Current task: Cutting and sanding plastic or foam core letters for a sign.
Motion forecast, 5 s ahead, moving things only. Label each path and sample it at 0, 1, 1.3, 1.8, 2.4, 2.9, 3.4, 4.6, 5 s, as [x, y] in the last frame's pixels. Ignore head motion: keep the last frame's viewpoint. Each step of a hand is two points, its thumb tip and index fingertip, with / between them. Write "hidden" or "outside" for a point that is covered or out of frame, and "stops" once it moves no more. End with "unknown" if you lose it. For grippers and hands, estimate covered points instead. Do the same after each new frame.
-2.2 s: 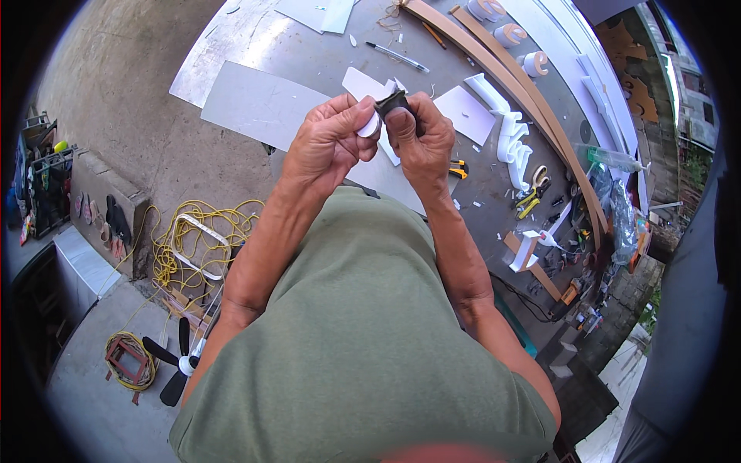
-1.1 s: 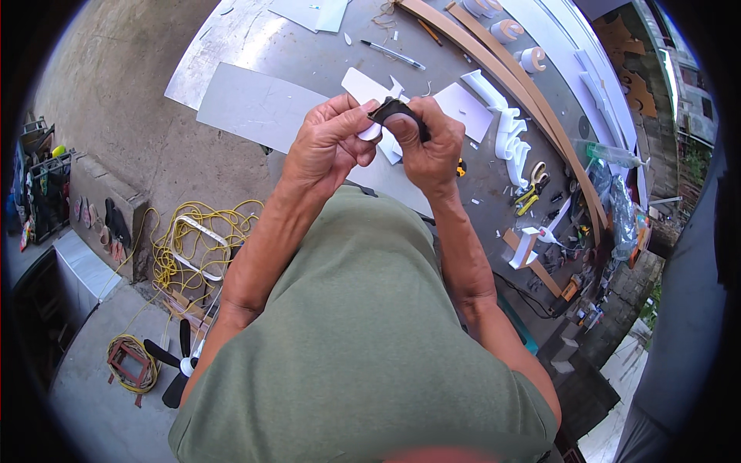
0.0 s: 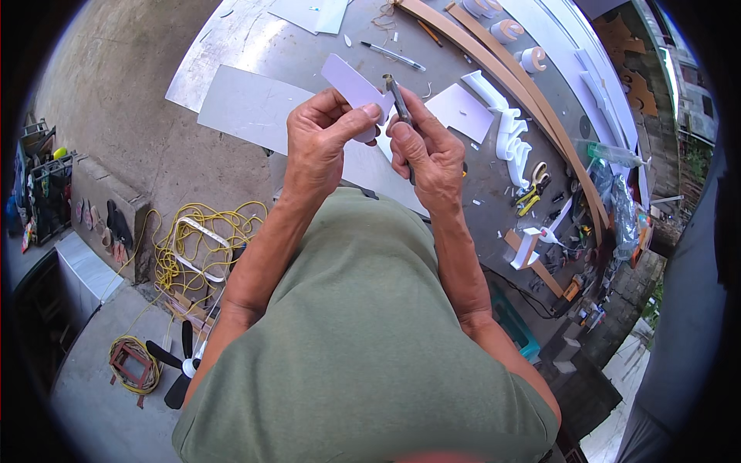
flat white letter cutout: [359, 93] [361, 94] [359, 92] [356, 93] [353, 88] [367, 91] [361, 86] [373, 101] [376, 103]
folded dark sandpaper: [402, 110] [396, 95] [395, 92] [394, 103] [384, 87] [411, 92] [403, 101] [387, 117] [389, 119]
left hand: [371, 109]/[372, 102] [384, 106]/[384, 108] [383, 107]/[383, 103] [378, 106]/[380, 104] [375, 103]/[376, 101] [385, 111]/[386, 108] [379, 107]/[373, 106] [377, 119]/[369, 115] [378, 119]/[372, 114]
right hand: [405, 124]/[402, 89] [393, 128]/[399, 92] [393, 123]/[399, 86] [388, 127]/[394, 91] [391, 117]/[395, 76] [414, 115]/[415, 80] [403, 124]/[408, 92] [390, 126]/[388, 98] [392, 132]/[391, 104]

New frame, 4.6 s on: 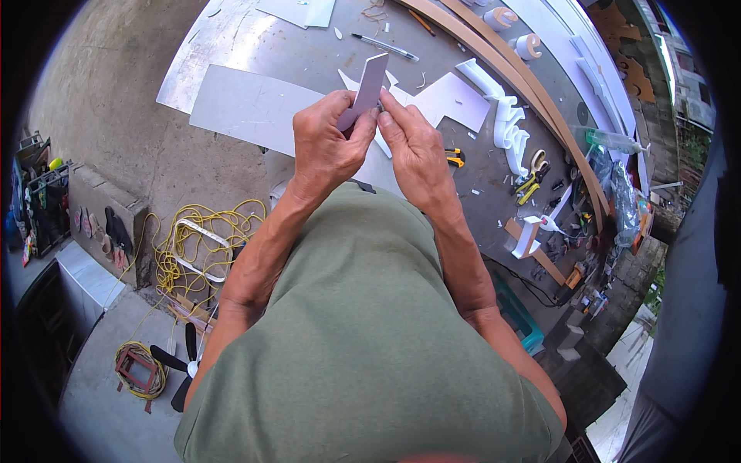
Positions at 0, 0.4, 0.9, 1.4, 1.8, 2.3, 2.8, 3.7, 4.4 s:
flat white letter cutout: [366, 93] [369, 94] [351, 87] [369, 93] [380, 104] [352, 83] [356, 81] [363, 85] [371, 103]
folded dark sandpaper: [381, 109] [383, 111] [404, 118] [386, 114] [392, 121] [400, 101] [388, 93] [414, 75] [424, 77]
left hand: [371, 111]/[363, 107] [372, 111]/[366, 106] [367, 101]/[362, 102] [378, 114]/[374, 109] [383, 122]/[381, 111] [366, 104]/[366, 99] [368, 102]/[372, 95] [366, 101]/[374, 100] [370, 117]/[372, 100]
right hand: [385, 118]/[382, 90] [386, 123]/[385, 96] [409, 138]/[408, 110] [391, 130]/[388, 97] [395, 133]/[391, 102] [403, 125]/[407, 89] [383, 130]/[395, 86] [417, 101]/[421, 64] [420, 103]/[425, 68]

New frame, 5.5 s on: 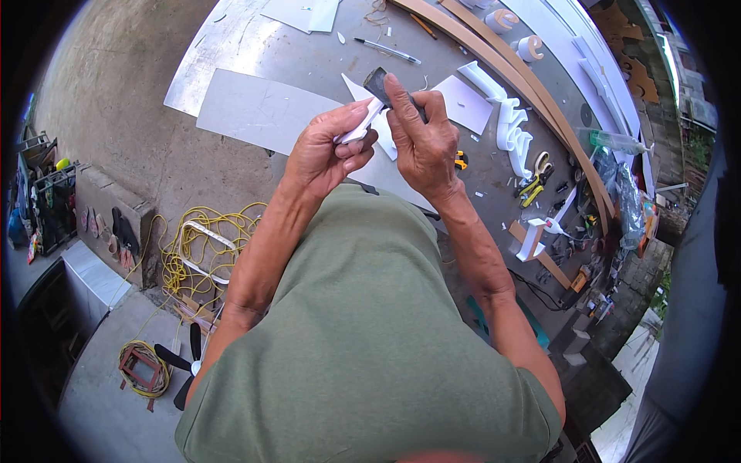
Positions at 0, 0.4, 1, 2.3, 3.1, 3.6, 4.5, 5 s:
flat white letter cutout: [362, 123] [357, 134] [345, 142] [417, 127] [454, 110] [487, 75] [429, 94] [399, 117]
folded dark sandpaper: [386, 90] [408, 97] hidden [395, 153] stops
hollow white letter r with brown face: hidden hidden outside outside outside [430, 31] [413, 99] [391, 126]
left hand: [355, 109]/[381, 103] [347, 133]/[361, 126] [350, 160]/[350, 118] [399, 1]/outside outside [398, 7]/[418, 19] [396, 63]/[427, 72] [384, 85]/[421, 107]
right hand: [385, 123]/[382, 84] [407, 116]/[412, 92] [360, 163]/[355, 130] [412, 139]/[422, 125] [458, 120]/[454, 111] [489, 93]/[492, 77] [445, 121]/[452, 95] [428, 135]/[423, 112]

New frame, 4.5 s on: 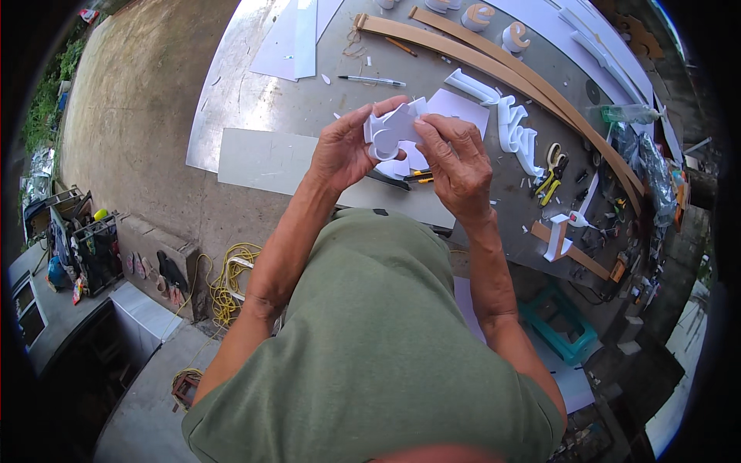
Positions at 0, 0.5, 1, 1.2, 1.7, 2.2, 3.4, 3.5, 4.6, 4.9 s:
flat white letter cutout: [397, 126] [378, 153] [375, 162] [372, 164] [372, 164] [371, 163] hidden hidden hidden hidden
hollow white letter r with brown face: [389, 132] [372, 164] [370, 170] [368, 172] [368, 170] [367, 170] [384, 156] [384, 156] [367, 194] [368, 191]
left hand: [362, 103]/[401, 98] [360, 125]/[400, 136] [358, 132]/[390, 147] [358, 132]/[389, 150] [365, 131]/[391, 154] [365, 128]/[394, 151] [375, 160]/[395, 143] [375, 159]/[394, 144] [368, 199]/[382, 183] [368, 198]/[381, 182]
right hand: [422, 147]/[417, 123] [409, 164]/[395, 146] [403, 175]/[386, 159] [400, 177]/[385, 162] [398, 179]/[383, 166] [396, 181]/[382, 165] [410, 158]/[396, 154] [410, 158]/[397, 154] [399, 191]/[387, 162] [397, 189]/[389, 156]

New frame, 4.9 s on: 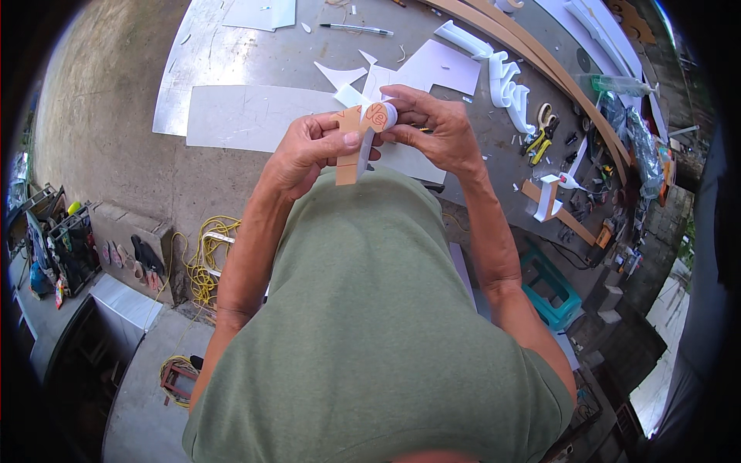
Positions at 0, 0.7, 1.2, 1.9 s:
hollow white letter r with brown face: [358, 135] [359, 146] [380, 141] [397, 139]
left hand: [359, 141]/[370, 128] [359, 152]/[372, 130] [372, 159]/[374, 129] [358, 137]/[376, 128]
right hand: [389, 134]/[381, 98] [387, 143]/[378, 111] [396, 140]/[391, 107] [406, 133]/[411, 95]

